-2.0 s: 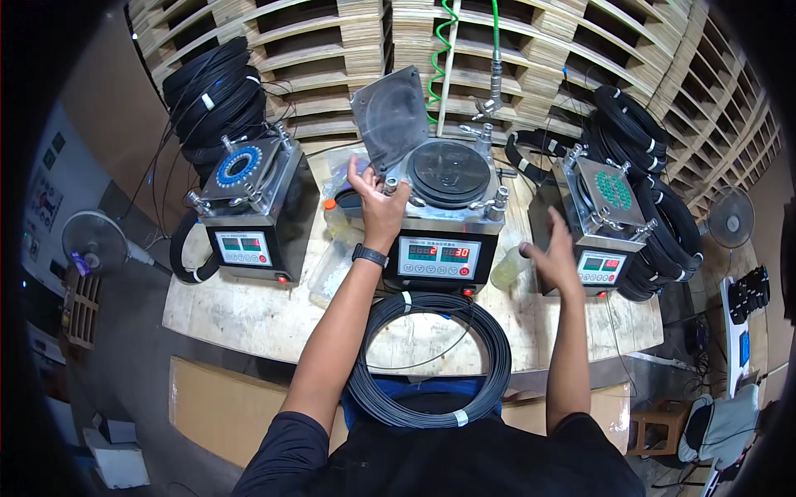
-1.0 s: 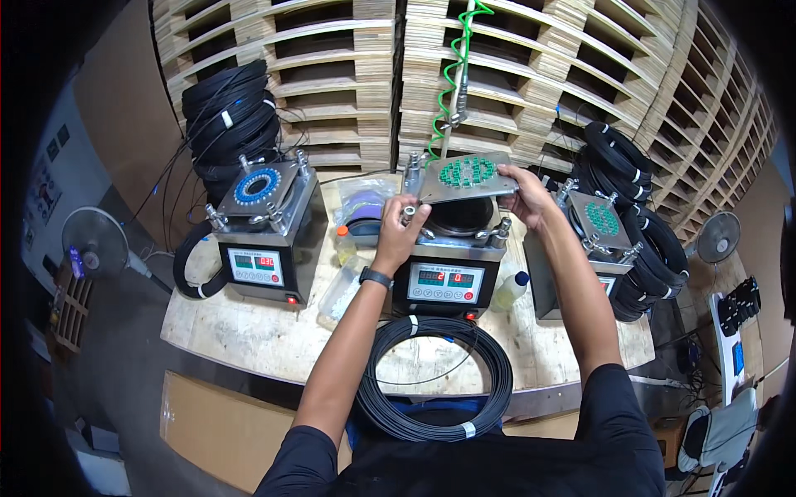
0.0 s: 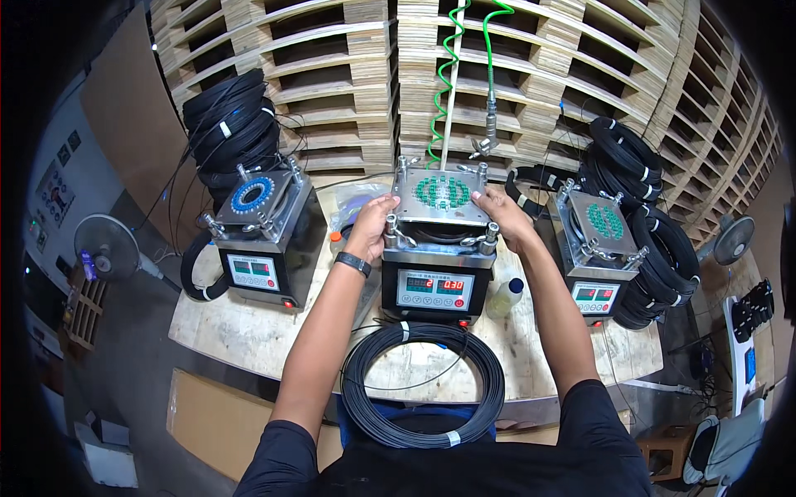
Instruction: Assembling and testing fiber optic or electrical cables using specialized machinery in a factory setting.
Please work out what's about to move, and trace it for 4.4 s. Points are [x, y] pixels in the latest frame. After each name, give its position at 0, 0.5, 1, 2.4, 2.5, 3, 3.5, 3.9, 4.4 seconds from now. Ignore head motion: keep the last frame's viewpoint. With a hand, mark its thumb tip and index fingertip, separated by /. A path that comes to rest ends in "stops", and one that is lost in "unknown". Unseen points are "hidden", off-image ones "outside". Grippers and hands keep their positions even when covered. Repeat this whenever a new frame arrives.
black cable coil with white tape and blue connectors: [423, 384] [423, 384] [423, 384] [423, 384] [423, 384] [422, 389] [425, 408] [411, 393] [414, 349]
left hand: [397, 197]/[400, 195] [382, 203]/[384, 205] [388, 173]/[385, 175] [410, 217]/[402, 201] [404, 227]/[386, 206] [400, 337]/[385, 321] [405, 346]/[391, 335] [386, 310]/[373, 267] [397, 307]/[397, 289]
right hand: [473, 193]/[469, 199] [470, 192]/[488, 183] [474, 154]/[467, 161] [478, 235]/[486, 229] [478, 244]/[494, 234] [452, 329]/[476, 330] [466, 358]/[474, 348] [484, 323]/[494, 282] [487, 327]/[487, 297]

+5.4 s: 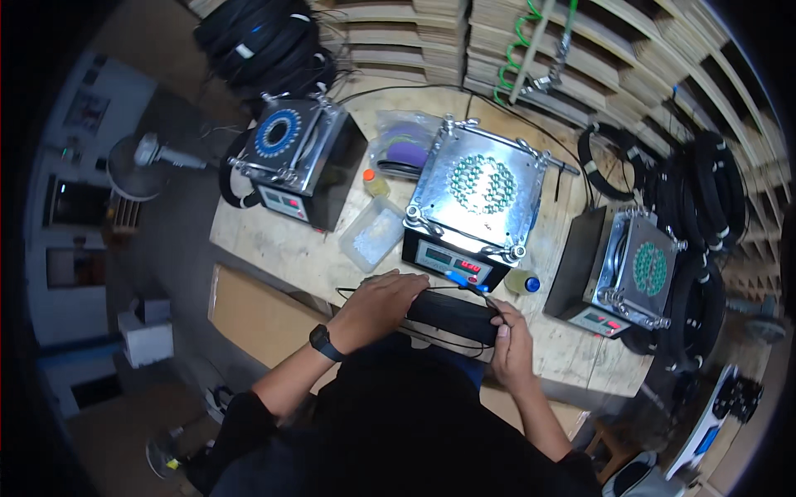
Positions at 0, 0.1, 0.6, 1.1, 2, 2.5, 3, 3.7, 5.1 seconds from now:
black cable coil with white tape and blue connectors: [445, 316] [444, 317] [405, 316] [253, 257] [209, 252] [233, 247] [211, 229] [234, 191] [192, 211]
left hand: [410, 297]/[422, 283] [407, 299]/[420, 281] [389, 327]/[382, 285] [250, 264]/[256, 233] [238, 219]/[228, 202] [255, 215]/[239, 201] [238, 187]/[229, 175] [251, 172]/[245, 168] [219, 122]/[232, 120]
right hand: [502, 323]/[495, 313] [497, 323]/[492, 314] [472, 317]/[471, 315] [309, 257]/[313, 259] [289, 218]/[294, 206] [314, 222]/[324, 216] [320, 196]/[331, 190] [318, 139]/[330, 142] [311, 147]/[319, 147]

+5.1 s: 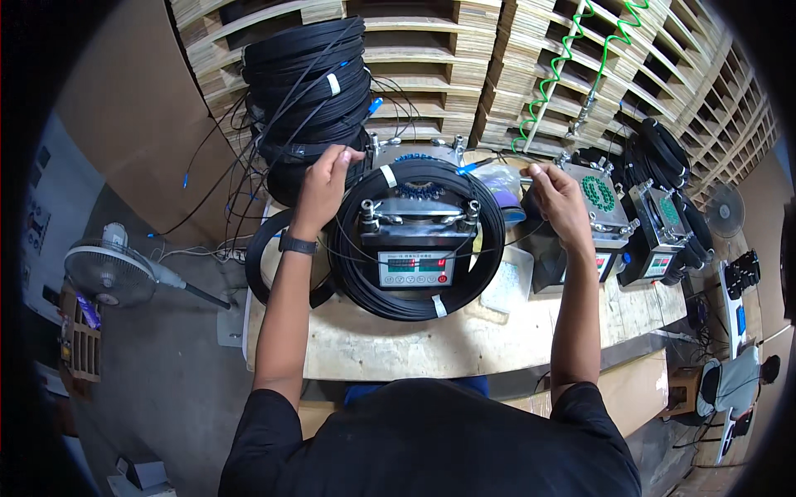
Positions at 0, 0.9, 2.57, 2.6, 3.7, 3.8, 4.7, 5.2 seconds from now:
black cable coil with white tape and blue connectors: [417, 240] [426, 222] [418, 231] [418, 231] [422, 240] [422, 239] [416, 242] [424, 240]
left hand: [342, 152]/[352, 157] [371, 178]/[378, 172] [380, 142]/[383, 138] [381, 141]/[384, 137] [390, 149]/[384, 147] [388, 150]/[381, 147] [355, 196]/[349, 190] [356, 194]/[355, 187]
right hand: [532, 169]/[521, 175] [444, 153]/[448, 147] [414, 154]/[407, 144] [414, 155]/[407, 146] [416, 161]/[417, 159] [418, 155]/[417, 154] [450, 131]/[446, 134] [472, 135]/[464, 137]

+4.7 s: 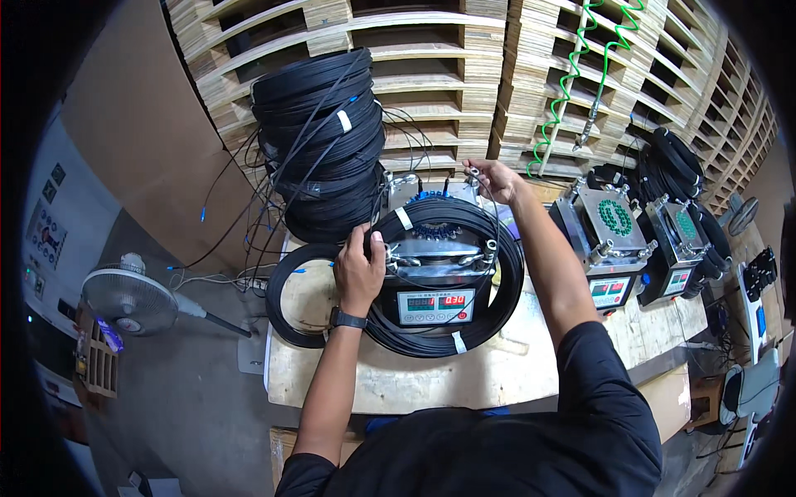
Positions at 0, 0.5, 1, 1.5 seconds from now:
left hand: [376, 234]/[370, 226] [377, 231]/[375, 223] [344, 199]/[352, 199] [395, 162]/[393, 161]
right hand: [469, 161]/[465, 164] [492, 164]/[484, 167] [487, 240]/[507, 203] [491, 252]/[498, 215]

